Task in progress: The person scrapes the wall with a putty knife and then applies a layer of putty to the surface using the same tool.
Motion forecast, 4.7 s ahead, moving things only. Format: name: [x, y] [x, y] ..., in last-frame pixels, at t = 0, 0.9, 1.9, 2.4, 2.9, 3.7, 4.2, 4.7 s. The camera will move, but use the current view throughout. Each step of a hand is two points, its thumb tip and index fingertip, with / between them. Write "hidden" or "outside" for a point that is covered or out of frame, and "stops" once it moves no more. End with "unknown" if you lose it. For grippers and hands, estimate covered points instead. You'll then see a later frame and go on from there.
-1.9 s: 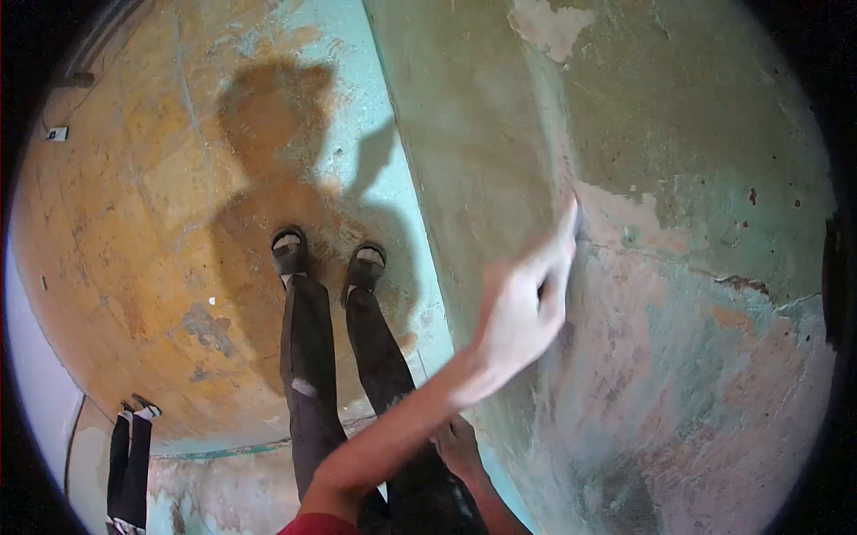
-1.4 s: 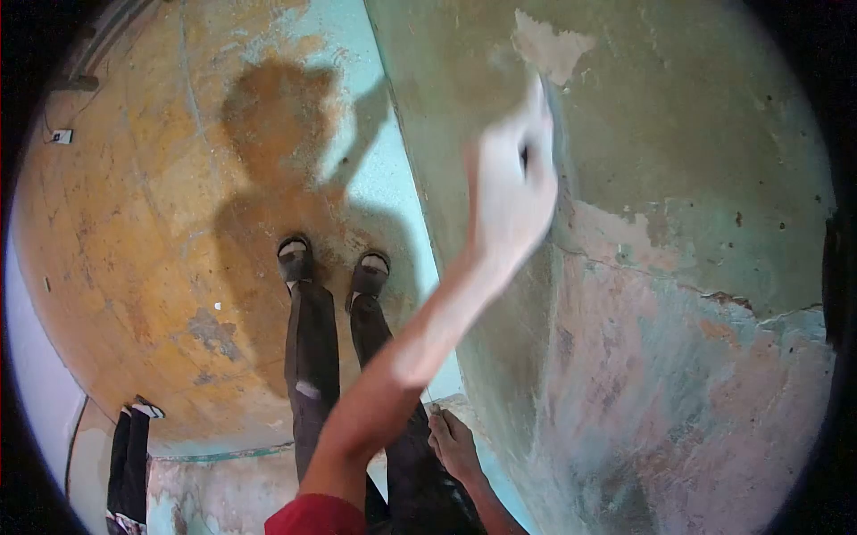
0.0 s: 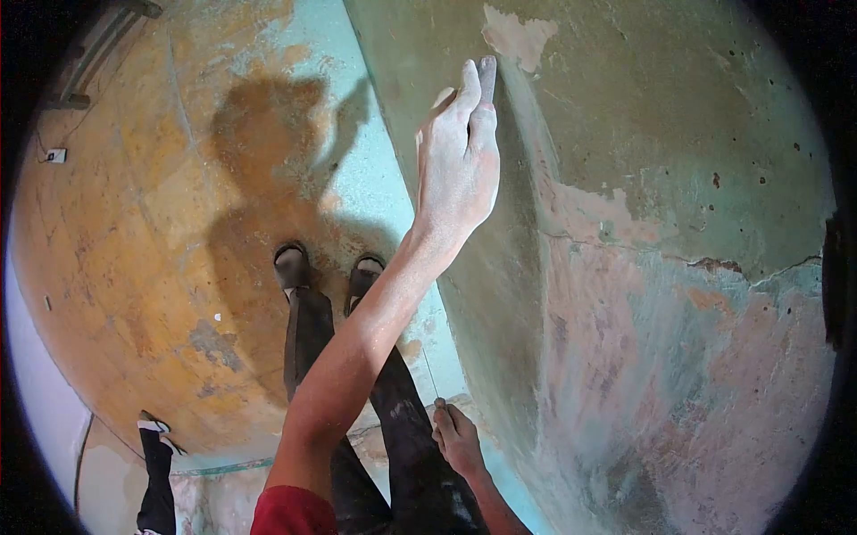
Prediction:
metal putty knife: [437, 395] [439, 391] [450, 403] [450, 401] [450, 399] [494, 412] [484, 418] [427, 423]
folded piece of sandpaper: [487, 78] [513, 77] [549, 160] [558, 202] [497, 34] hidden hidden [73, 428]
left hand: [485, 97]/[474, 65] [522, 99]/[497, 69] [524, 128]/[506, 74] [543, 220]/[540, 167] [535, 154]/[533, 154] [171, 429]/[173, 411] [189, 464]/[187, 453] [77, 435]/[87, 434]
right hand: [438, 409]/[433, 420] [441, 403]/[437, 418] [452, 406]/[446, 424] [446, 407]/[444, 415] [455, 410]/[446, 433] [488, 423]/[490, 425] [483, 426]/[480, 428] [411, 423]/[423, 426]

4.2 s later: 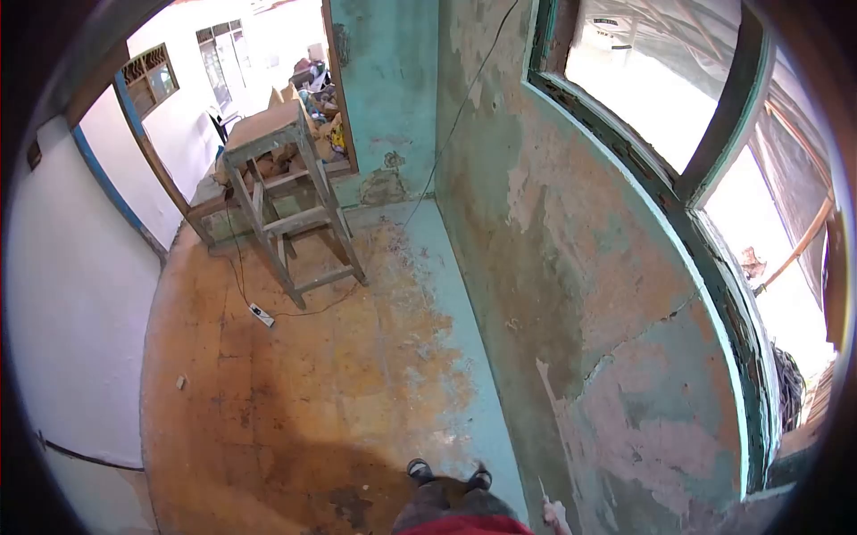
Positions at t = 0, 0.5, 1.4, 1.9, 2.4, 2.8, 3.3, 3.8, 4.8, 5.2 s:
metal putty knife: [545, 498] [518, 502] [426, 277] [449, 236] [510, 289] [517, 305] [491, 310] [513, 343] [525, 347] [528, 359]
folded piece of sandpaper: hidden [321, 451] [413, 280] [439, 283] [464, 286] [481, 287] [496, 295] [477, 277] stops
left hand: [368, 513]/[363, 512] [328, 453]/[326, 460] [418, 278]/[427, 286] [443, 250]/[445, 259] [486, 295]/[482, 306] [498, 302]/[492, 311] [493, 301]/[490, 310] [476, 287]/[473, 288] [464, 288]/[461, 287] [466, 290]/[463, 289]
right hand: [544, 496]/[544, 510] [512, 498]/[516, 508] [434, 278]/[433, 286] [433, 249]/[451, 251] [470, 275]/[502, 282] [487, 271]/[517, 299] [487, 300]/[490, 312] [501, 333]/[510, 345] [511, 339]/[521, 351] [512, 348]/[523, 360]

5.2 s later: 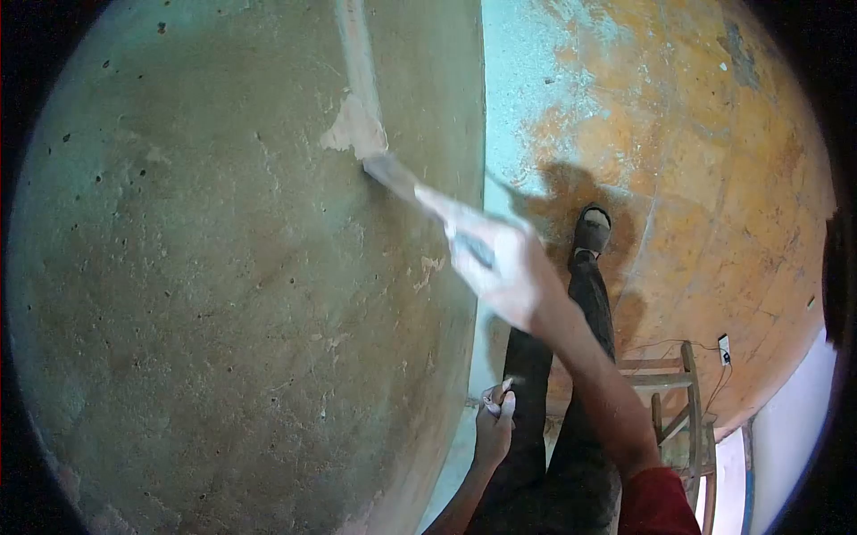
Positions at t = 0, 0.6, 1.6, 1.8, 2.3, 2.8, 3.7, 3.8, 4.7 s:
metal putty knife: [410, 189] [412, 167] [407, 100] [402, 135] [402, 130] [401, 127] [399, 72] [402, 84] [397, 97]
folded piece of sandpaper: [486, 403] [486, 397] [487, 400] [486, 398] [490, 391] [488, 388] [490, 389] [491, 385] [489, 381]
left hand: [509, 393]/[510, 385] [509, 386]/[509, 378] [510, 388]/[511, 380] [509, 386]/[510, 377] [510, 380]/[508, 373] [508, 381]/[506, 373] [512, 380]/[511, 372] [511, 378]/[510, 370] [513, 373]/[513, 363]
right hand: [459, 249]/[428, 191] [465, 225]/[432, 163] [449, 163]/[427, 121] [439, 180]/[406, 124] [453, 193]/[421, 136] [454, 178]/[430, 126] [461, 135]/[426, 88] [459, 146]/[427, 107] [451, 138]/[412, 91]

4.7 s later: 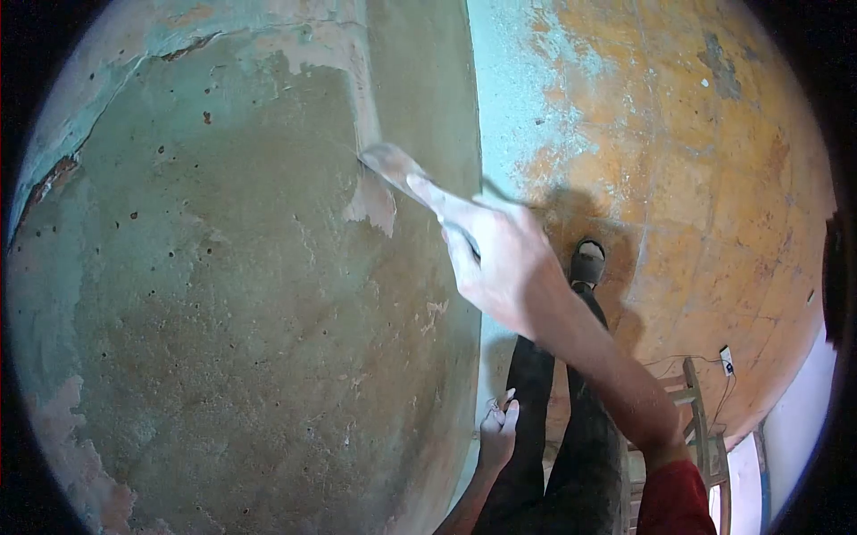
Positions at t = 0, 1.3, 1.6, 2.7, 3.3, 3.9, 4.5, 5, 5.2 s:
metal putty knife: [406, 175] [402, 151] [498, 359] [480, 327] [468, 352] [490, 391] [489, 414] [497, 400] [493, 401]
folded piece of sandpaper: [493, 412] [496, 407] [479, 385] [510, 330] [506, 366] [387, 179] [397, 284] [386, 196] [392, 246]
left hand: [514, 403]/[514, 394] [511, 398]/[515, 387] [492, 378]/[515, 366] [509, 335]/[512, 322] [500, 358]/[500, 369] [507, 393]/[511, 402] [506, 408]/[511, 408] [508, 406]/[510, 412] [502, 405]/[509, 417]
right hand: [451, 211]/[418, 169] [455, 205]/[421, 163] [510, 385]/[504, 358] [519, 351]/[522, 330] [510, 375]/[515, 367] [384, 196]/[397, 199] [399, 288]/[405, 296] [389, 210]/[402, 234] [392, 256]/[402, 269]

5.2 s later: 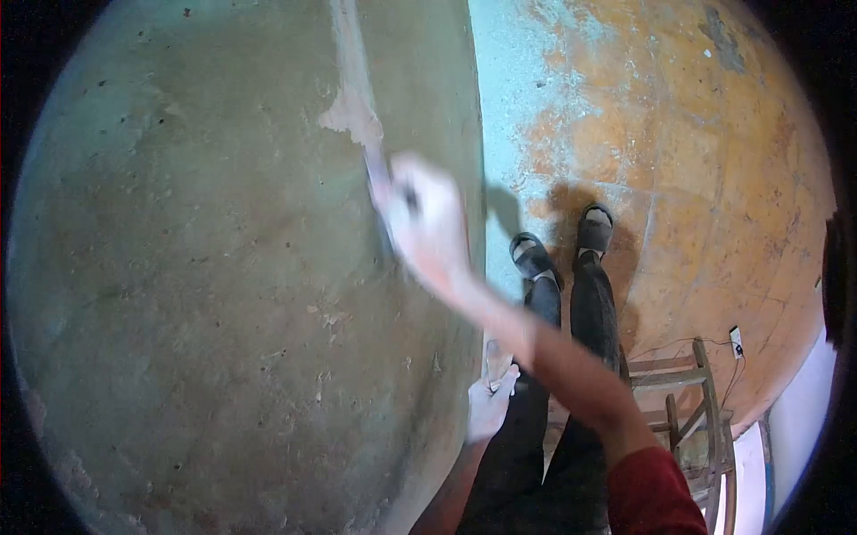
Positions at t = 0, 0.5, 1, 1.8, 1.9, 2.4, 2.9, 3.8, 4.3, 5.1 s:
metal putty knife: [497, 366] [490, 347] [492, 370] [495, 429] [502, 438] [505, 398] hidden hidden hidden [377, 65]
folded piece of sandpaper: [376, 171] [373, 217] [363, 121] [703, 375] [691, 470] [742, 442] hidden hidden hidden [424, 55]
left hand: [507, 371]/[514, 384] [501, 376]/[505, 382] [502, 379]/[505, 387] [492, 445]/[490, 424] [516, 448]/[496, 427] [518, 423]/[504, 405] unknown
right hand: [375, 180]/[388, 198] [376, 224]/[382, 246] [369, 180]/[387, 205] [696, 387]/[703, 382] [703, 446]/[704, 442] [753, 421]/[748, 422] unknown

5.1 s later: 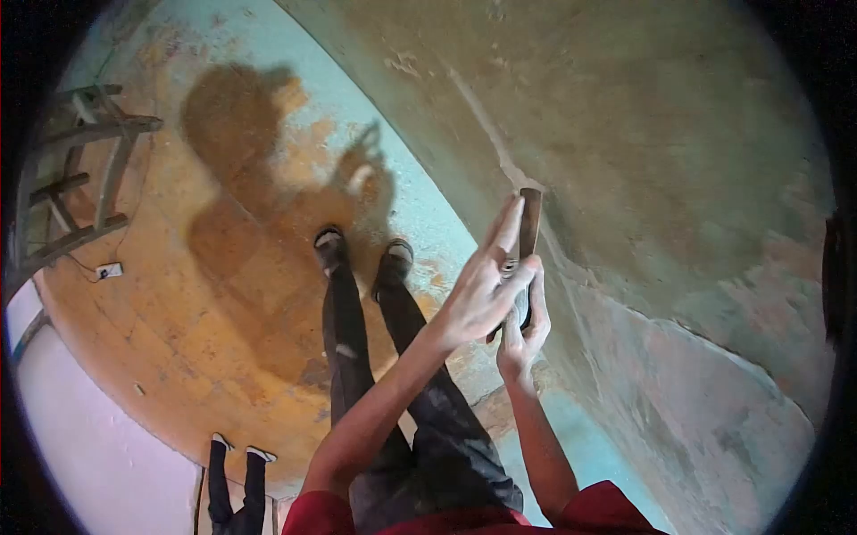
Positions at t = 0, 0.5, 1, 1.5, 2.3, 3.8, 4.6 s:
metal putty knife: [528, 241] [516, 173] [550, 219] [564, 235] [555, 226] [593, 297] [623, 327]
folded piece of sandpaper: [510, 267] [514, 211] [544, 258] [559, 278] [547, 263] [584, 337] [612, 372]
left hand: [528, 257]/[515, 195] [515, 201]/[502, 139] [541, 248]/[538, 185] [555, 265]/[560, 204] [548, 265]/[538, 203] [579, 329]/[592, 277] [610, 362]/[623, 306]
right hand: [513, 297]/[534, 264] [512, 244]/[513, 215] [513, 295]/[520, 267] [528, 307]/[558, 278] [516, 311]/[525, 283] [541, 368]/[559, 342] [579, 390]/[591, 365]

